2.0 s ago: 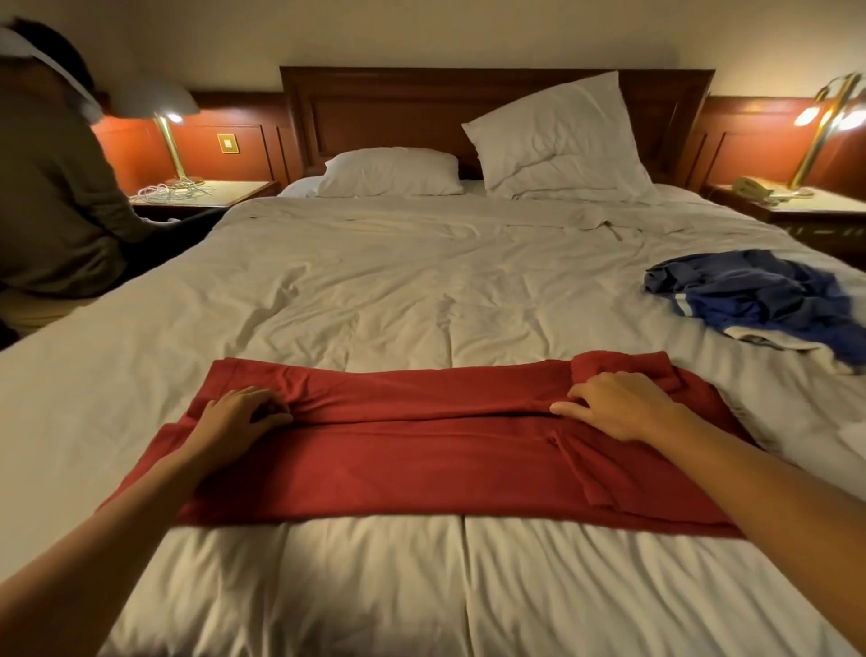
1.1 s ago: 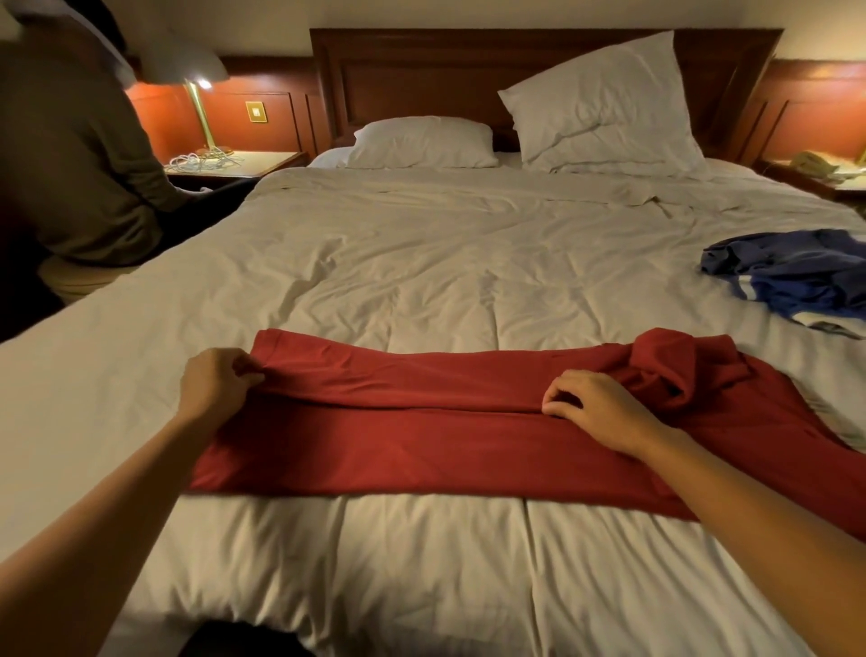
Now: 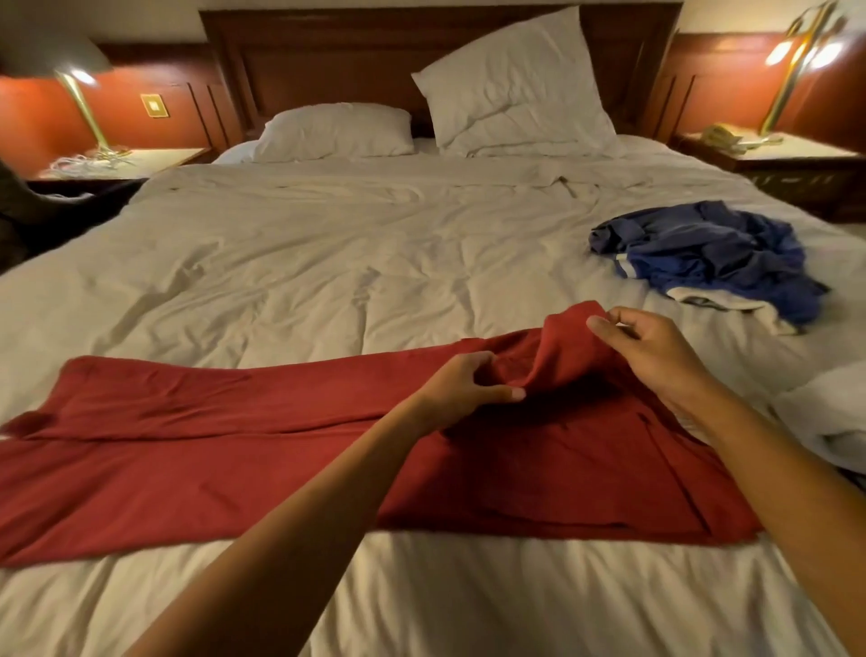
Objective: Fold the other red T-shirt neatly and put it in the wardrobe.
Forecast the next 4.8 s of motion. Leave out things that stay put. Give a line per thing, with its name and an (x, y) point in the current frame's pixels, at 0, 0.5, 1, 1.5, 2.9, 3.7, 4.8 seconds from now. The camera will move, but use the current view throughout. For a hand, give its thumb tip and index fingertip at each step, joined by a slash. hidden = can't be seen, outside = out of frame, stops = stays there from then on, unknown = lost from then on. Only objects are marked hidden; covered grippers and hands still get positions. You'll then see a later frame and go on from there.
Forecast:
red polo shirt with plaid collar: (365, 436) (359, 430) (354, 432) (352, 431) (358, 439) (333, 442) (322, 444)
left hand: (523, 395)/(508, 381) (495, 359)/(476, 342) (492, 367)/(486, 342) (476, 371)/(487, 349) (476, 395)/(474, 355) (151, 436)/(165, 395) (48, 416)/(72, 366)
right hand: (587, 322)/(587, 340) (583, 325)/(575, 340) (570, 357)/(564, 342) (585, 344)/(569, 321) (539, 359)/(561, 336) (339, 457)/(380, 407) (322, 437)/(349, 396)

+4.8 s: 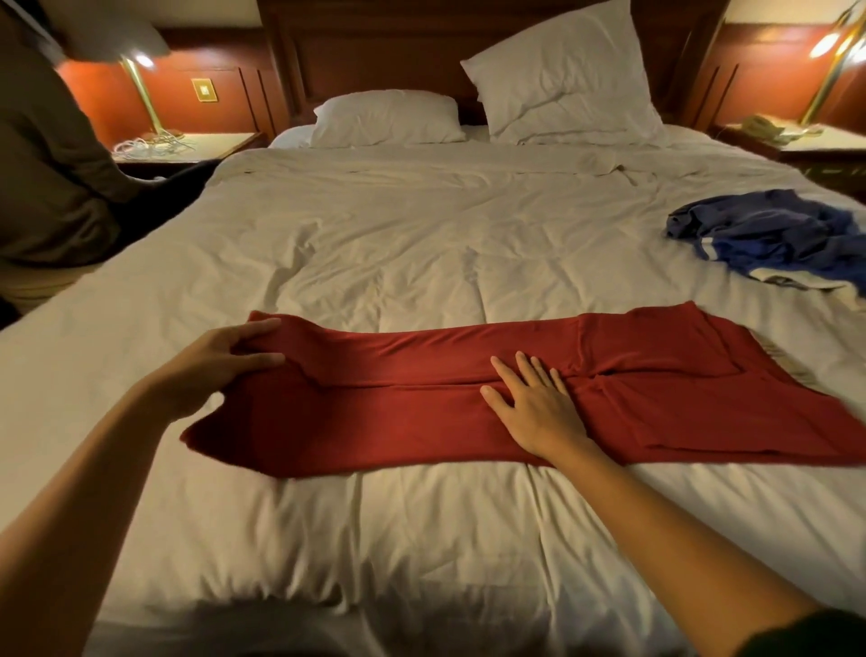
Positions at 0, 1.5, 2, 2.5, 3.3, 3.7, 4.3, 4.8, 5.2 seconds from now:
red polo shirt with plaid collar: (494, 393) (609, 390) (601, 396) (604, 394) (610, 386) (620, 390) (618, 388) (597, 389) (606, 381)
left hand: (281, 364)/(284, 324) (469, 346)/(451, 322) (443, 325)/(431, 329) (453, 321)/(442, 327) (491, 364)/(465, 343) (499, 392)/(471, 356) (490, 388)/(465, 355) (481, 380)/(465, 349) (485, 373)/(463, 351)
right hand: (487, 389)/(497, 357) (534, 325)/(551, 310) (545, 319)/(542, 308) (508, 321)/(515, 318) (559, 390)/(564, 370) (570, 394)/(578, 381) (653, 369)/(651, 357) (701, 357)/(740, 340) (712, 322)/(742, 297)

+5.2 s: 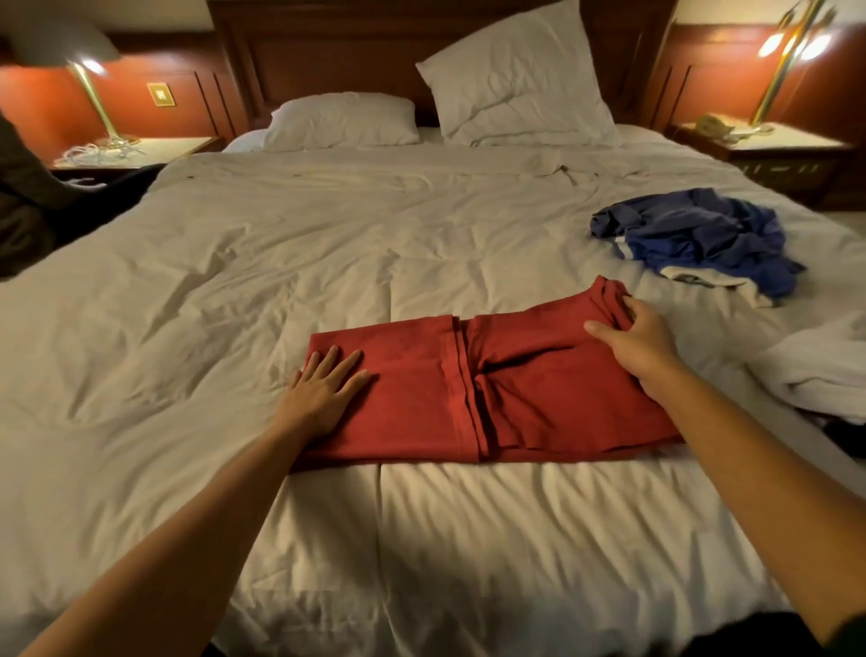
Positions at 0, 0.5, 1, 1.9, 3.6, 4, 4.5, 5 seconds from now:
red polo shirt with plaid collar: (487, 383) (383, 396) (393, 391) (389, 395) (421, 403) (413, 403) (410, 409) (417, 406)
left hand: (362, 377)/(359, 355) (264, 313)/(305, 328) (344, 377)/(321, 344) (371, 376)/(371, 339) (383, 359)/(351, 327) (339, 413)/(324, 404) (324, 417)/(312, 429) (379, 369)/(352, 349)
right hand: (583, 323)/(618, 298) (329, 338)/(346, 301) (390, 325)/(394, 315) (392, 349)/(397, 323) (505, 407)/(521, 386) (496, 414)/(512, 396) (493, 420)/(505, 427) (446, 364)/(475, 347)

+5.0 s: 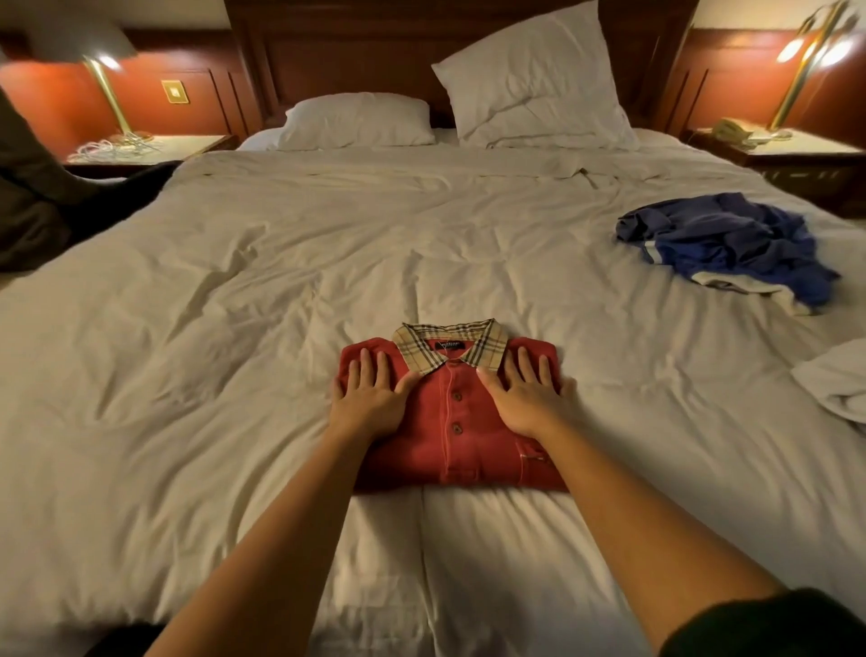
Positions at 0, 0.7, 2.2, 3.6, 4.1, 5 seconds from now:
red polo shirt with plaid collar: (451, 412) (458, 426) (456, 422) (454, 416) (458, 439) outside
left hand: (412, 372)/(381, 350) (358, 332)/(354, 357) (428, 368)/(398, 328) (370, 378)/(352, 389) (424, 360)/(389, 365) outside
right hand: (482, 368)/(509, 351) (520, 325)/(533, 346) (471, 379)/(503, 319) (541, 384)/(548, 381) (482, 361)/(507, 361) outside

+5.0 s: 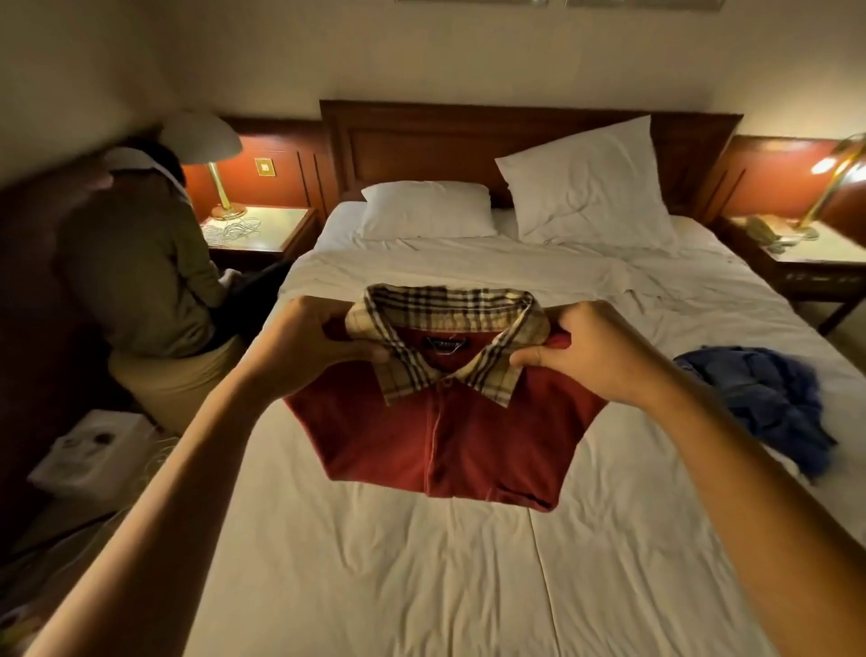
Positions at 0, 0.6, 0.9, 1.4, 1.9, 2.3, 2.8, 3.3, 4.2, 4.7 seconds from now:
red polo shirt with plaid collar: (444, 406) (266, 494) (100, 628) outside hidden hidden hidden hidden hidden hidden
left hand: (397, 358)/(379, 333) (178, 442)/(191, 401) (6, 537)/(62, 472) outside unknown
right hand: (508, 361)/(510, 345) (353, 454)/(383, 410) (170, 617)/(263, 550) outside unknown

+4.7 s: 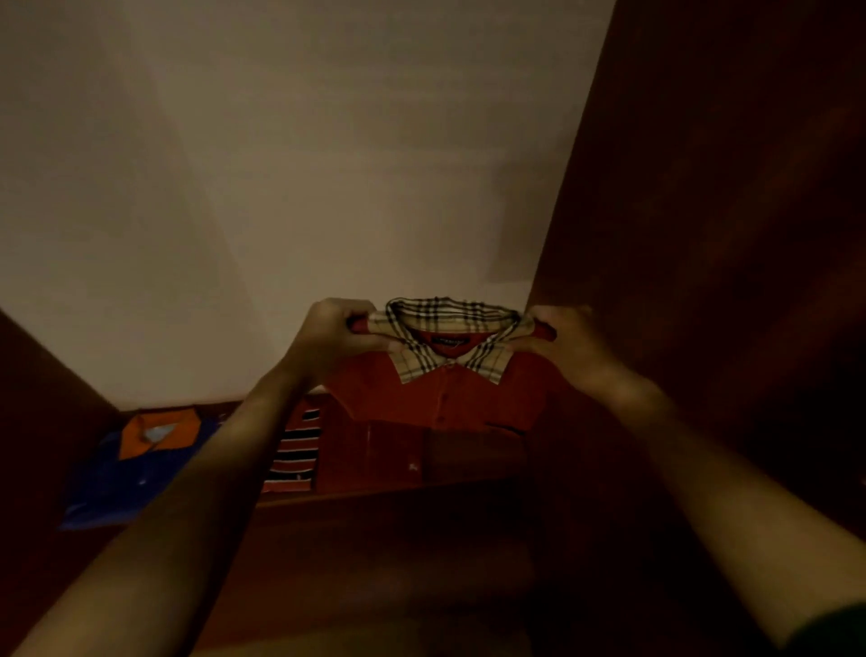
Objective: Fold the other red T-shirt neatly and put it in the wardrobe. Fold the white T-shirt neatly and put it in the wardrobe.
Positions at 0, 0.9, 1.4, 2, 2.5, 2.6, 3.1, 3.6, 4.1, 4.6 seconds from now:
red polo shirt with plaid collar: (444, 377) (475, 420) (475, 424) (463, 423) (463, 423) (463, 423) hidden hidden hidden hidden
left hand: (404, 341)/(380, 340) (451, 404)/(439, 402) (463, 431)/(448, 408) (449, 408)/(434, 410) (353, 361)/(327, 378) (319, 362)/(290, 381) outside unknown
right hand: (505, 345)/(521, 340) (498, 400)/(503, 398) (484, 428)/(487, 411) (479, 412)/(489, 418) (402, 345)/(412, 341) (369, 344)/(380, 336) outside unknown

